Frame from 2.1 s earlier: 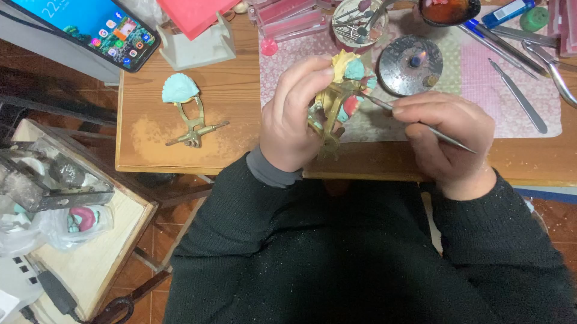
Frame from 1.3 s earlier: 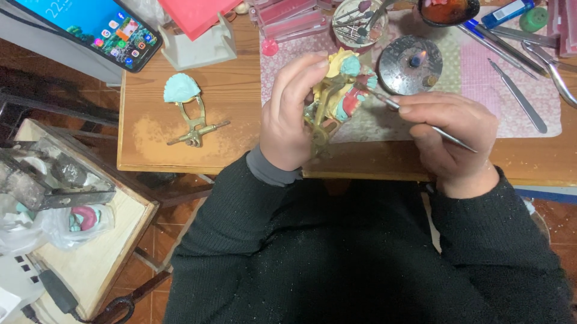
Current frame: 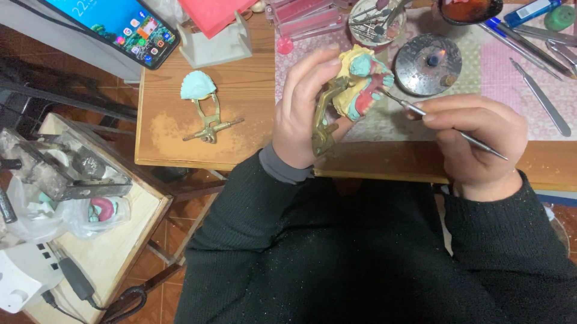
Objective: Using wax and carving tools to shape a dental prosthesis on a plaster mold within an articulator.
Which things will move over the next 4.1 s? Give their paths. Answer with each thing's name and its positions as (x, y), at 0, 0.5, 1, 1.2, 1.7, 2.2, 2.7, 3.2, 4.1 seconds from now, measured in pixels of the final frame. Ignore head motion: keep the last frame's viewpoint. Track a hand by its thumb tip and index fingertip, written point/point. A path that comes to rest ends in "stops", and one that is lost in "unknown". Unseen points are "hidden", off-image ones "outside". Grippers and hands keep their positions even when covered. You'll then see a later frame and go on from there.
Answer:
metal wax spatula with pointed handle: (442, 123) (441, 123) (433, 130) (433, 130) (436, 127) (479, 106) (541, 38) (458, 97) (451, 103)
left hand: (359, 110)/(334, 62) (357, 108)/(335, 56) (357, 109)/(337, 57) (353, 118)/(337, 57) (345, 108)/(327, 50) (346, 110)/(331, 53) (355, 108)/(334, 50) (361, 122)/(331, 52) (365, 123)/(326, 49)
right hand: (435, 124)/(432, 118) (437, 125)/(434, 118) (428, 127)/(423, 127) (429, 126)/(423, 128) (431, 124)/(428, 124) (496, 102)/(485, 97) (547, 41)/(526, 44) (480, 96)/(459, 103) (466, 104)/(447, 105)

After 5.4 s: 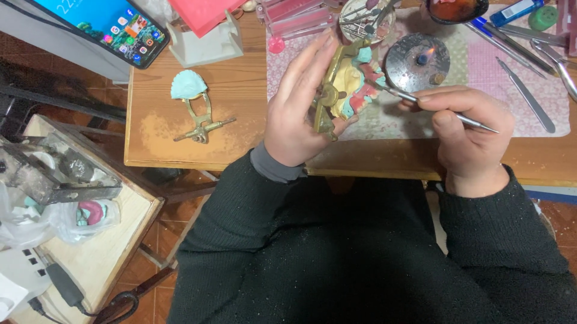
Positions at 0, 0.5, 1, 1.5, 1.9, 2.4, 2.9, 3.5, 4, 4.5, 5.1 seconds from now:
metal wax spatula with pointed handle: (433, 106) (424, 118) (425, 124) (525, 34) (516, 50) (434, 96) (435, 94) (427, 107) (422, 120) (420, 125) (524, 35)
left hand: (359, 116)/(329, 48) (353, 115)/(336, 60) (358, 111)/(328, 68) (354, 109)/(316, 69) (352, 102)/(322, 65) (352, 99)/(329, 67) (348, 96)/(332, 67) (352, 100)/(328, 67) (352, 104)/(319, 68) (351, 106)/(315, 70) (351, 105)/(314, 72)
right hand: (436, 111)/(427, 103) (430, 124)/(420, 113) (435, 133)/(423, 119) (537, 38)/(509, 42) (544, 47)/(506, 57) (440, 86)/(422, 94) (431, 88)/(419, 94) (425, 103)/(415, 103) (431, 120)/(417, 117) (425, 132)/(414, 122) (538, 36)/(513, 43)

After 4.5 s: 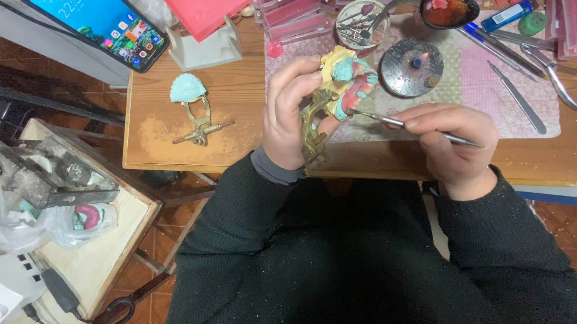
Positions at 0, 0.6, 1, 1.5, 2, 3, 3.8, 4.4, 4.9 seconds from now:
metal wax spatula with pointed handle: (417, 128) (514, 42) (462, 98) (412, 123) (411, 129) (418, 117) (435, 108) (513, 42) (437, 98)
left hand: (349, 109)/(314, 74) (349, 109)/(313, 76) (346, 109)/(308, 78) (344, 110)/(306, 79) (345, 111)/(308, 78) (348, 110)/(311, 76) (350, 110)/(312, 67) (350, 110)/(312, 60) (350, 118)/(314, 48)
right hand: (421, 135)/(411, 125) (527, 43)/(504, 49) (486, 91)/(461, 97) (426, 125)/(410, 123) (423, 132)/(409, 128) (428, 125)/(418, 118) (453, 121)/(439, 109) (523, 48)/(499, 52) (464, 97)/(441, 99)

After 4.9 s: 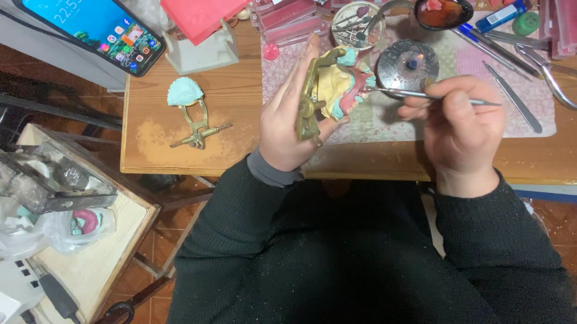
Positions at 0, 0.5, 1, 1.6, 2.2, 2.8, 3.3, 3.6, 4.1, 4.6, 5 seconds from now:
brass articulator half with yellow plaster mold and pink wax denture: (335, 88) (336, 88) (336, 88) (336, 89) (337, 92) (329, 94) (320, 96) (319, 92) (316, 88) (319, 88) (332, 106)
metal wax spatula with pointed handle: (433, 96) (435, 100) (430, 110) (433, 100) (416, 119) (413, 132) (456, 107) (515, 55) (515, 57) (466, 86) (461, 97)
left hand: (346, 117)/(309, 47) (349, 117)/(311, 51) (348, 116)/(313, 51) (350, 119)/(309, 52) (353, 114)/(318, 63) (346, 116)/(304, 75) (345, 120)/(299, 78) (347, 119)/(295, 75) (347, 114)/(291, 70) (345, 112)/(299, 69) (338, 125)/(323, 89)
right hand: (460, 95)/(437, 98) (458, 101)/(436, 103) (450, 112)/(431, 110) (451, 103)/(433, 103) (430, 129)/(415, 116) (423, 137)/(412, 128) (475, 112)/(454, 105) (521, 45)/(504, 47) (520, 60)/(503, 59) (483, 96)/(479, 93) (489, 87)/(487, 85)

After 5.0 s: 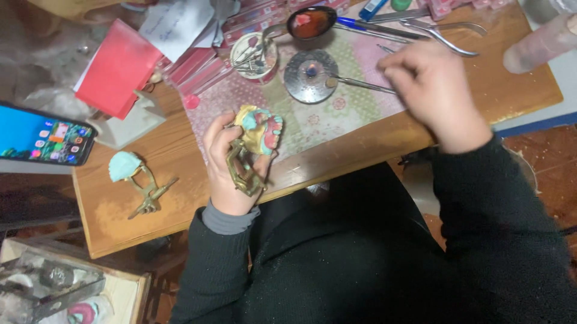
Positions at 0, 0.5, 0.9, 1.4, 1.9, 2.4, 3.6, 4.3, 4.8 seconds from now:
slim double-ended metal carver: hidden hidden hidden hidden (332, 129) (322, 125) (313, 144) (318, 132) (323, 126)
left hand: (270, 152)/(235, 130) (266, 152)/(248, 121) (267, 158)/(246, 119) (264, 156)/(244, 118) (263, 157)/(245, 122) (261, 149)/(245, 124) (264, 154)/(243, 121) (264, 153)/(239, 127) (264, 156)/(240, 122)
right hand: (385, 75)/(383, 74) (406, 36)/(403, 34) (403, 46)/(396, 39) (421, 66)/(413, 51) (303, 140)/(298, 138) (289, 134)/(301, 130) (279, 142)/(288, 140) (286, 134)/(297, 133) (292, 131)/(304, 126)

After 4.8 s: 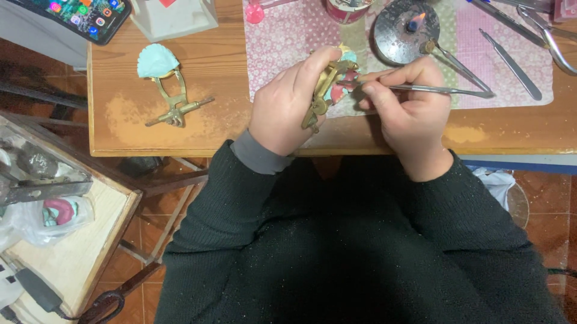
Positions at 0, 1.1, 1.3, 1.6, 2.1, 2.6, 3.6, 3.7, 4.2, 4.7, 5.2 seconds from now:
brass articulator half with yellow plaster mold and pink wax denture: (332, 83) (314, 71) (305, 61) (303, 55) (301, 67) (312, 121) (319, 107) (318, 107) (318, 97) (333, 128) (323, 137)
brass articulator half with teal plaster cast: (165, 77) (165, 77) (165, 77) (165, 77) (165, 77) (165, 77) (165, 69) (166, 69) (170, 64) (275, 53) (282, 68)
slim double-ended metal carver: (413, 88) hidden hidden outside (469, 43) (484, 49) stops
left hand: (325, 103)/(331, 47) (322, 99)/(302, 24) (315, 95)/(274, 21) (314, 92)/(262, 11) (287, 104)/(276, 14) (279, 151)/(303, 58) (178, 75)/(135, 37) (182, 75)/(151, 45) (195, 59)/(149, 24) (300, 57)/outside (306, 71)/(294, 32)

